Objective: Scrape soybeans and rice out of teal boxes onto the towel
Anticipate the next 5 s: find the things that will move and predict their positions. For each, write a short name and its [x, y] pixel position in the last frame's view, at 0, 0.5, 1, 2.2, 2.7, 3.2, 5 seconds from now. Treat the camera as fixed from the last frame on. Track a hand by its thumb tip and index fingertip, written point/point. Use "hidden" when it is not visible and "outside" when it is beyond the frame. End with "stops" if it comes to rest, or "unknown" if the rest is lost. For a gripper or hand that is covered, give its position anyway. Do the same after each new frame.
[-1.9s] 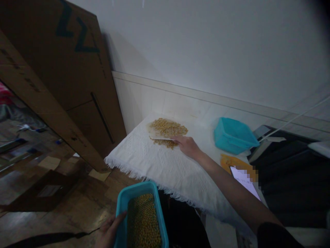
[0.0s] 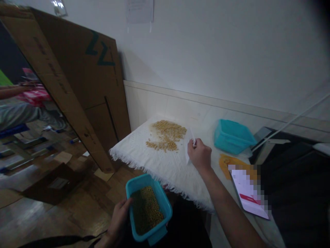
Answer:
white slotted plastic scraper: [191, 145] [176, 135] [172, 133] [174, 137] [168, 134] [167, 140] [192, 162]
right hand: [191, 141]/[191, 145] [175, 137]/[175, 136] [176, 129]/[175, 129] [180, 135]/[182, 137] [175, 131]/[178, 132] [176, 139]/[176, 140] [199, 165]/[202, 166]

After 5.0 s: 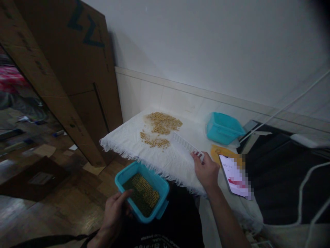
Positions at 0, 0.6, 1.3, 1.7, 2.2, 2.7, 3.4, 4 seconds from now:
teal box with soybeans: hidden [143, 188] [143, 187] [143, 185] [143, 184] [141, 184] [142, 183] [139, 182]
white slotted plastic scraper: [186, 151] [184, 151] [183, 153] [178, 154] [170, 162] [181, 149] [168, 137] [152, 134]
small pile of soybeans: [155, 141] [155, 141] [155, 141] [155, 141] [155, 141] [155, 141] [145, 138] hidden
right hand: [193, 153]/[195, 155] [192, 155]/[194, 158] [191, 159]/[194, 163] [187, 159]/[190, 163] [179, 165]/[180, 166] [189, 155]/[190, 157] [175, 136]/[177, 137] [158, 132]/[160, 133]

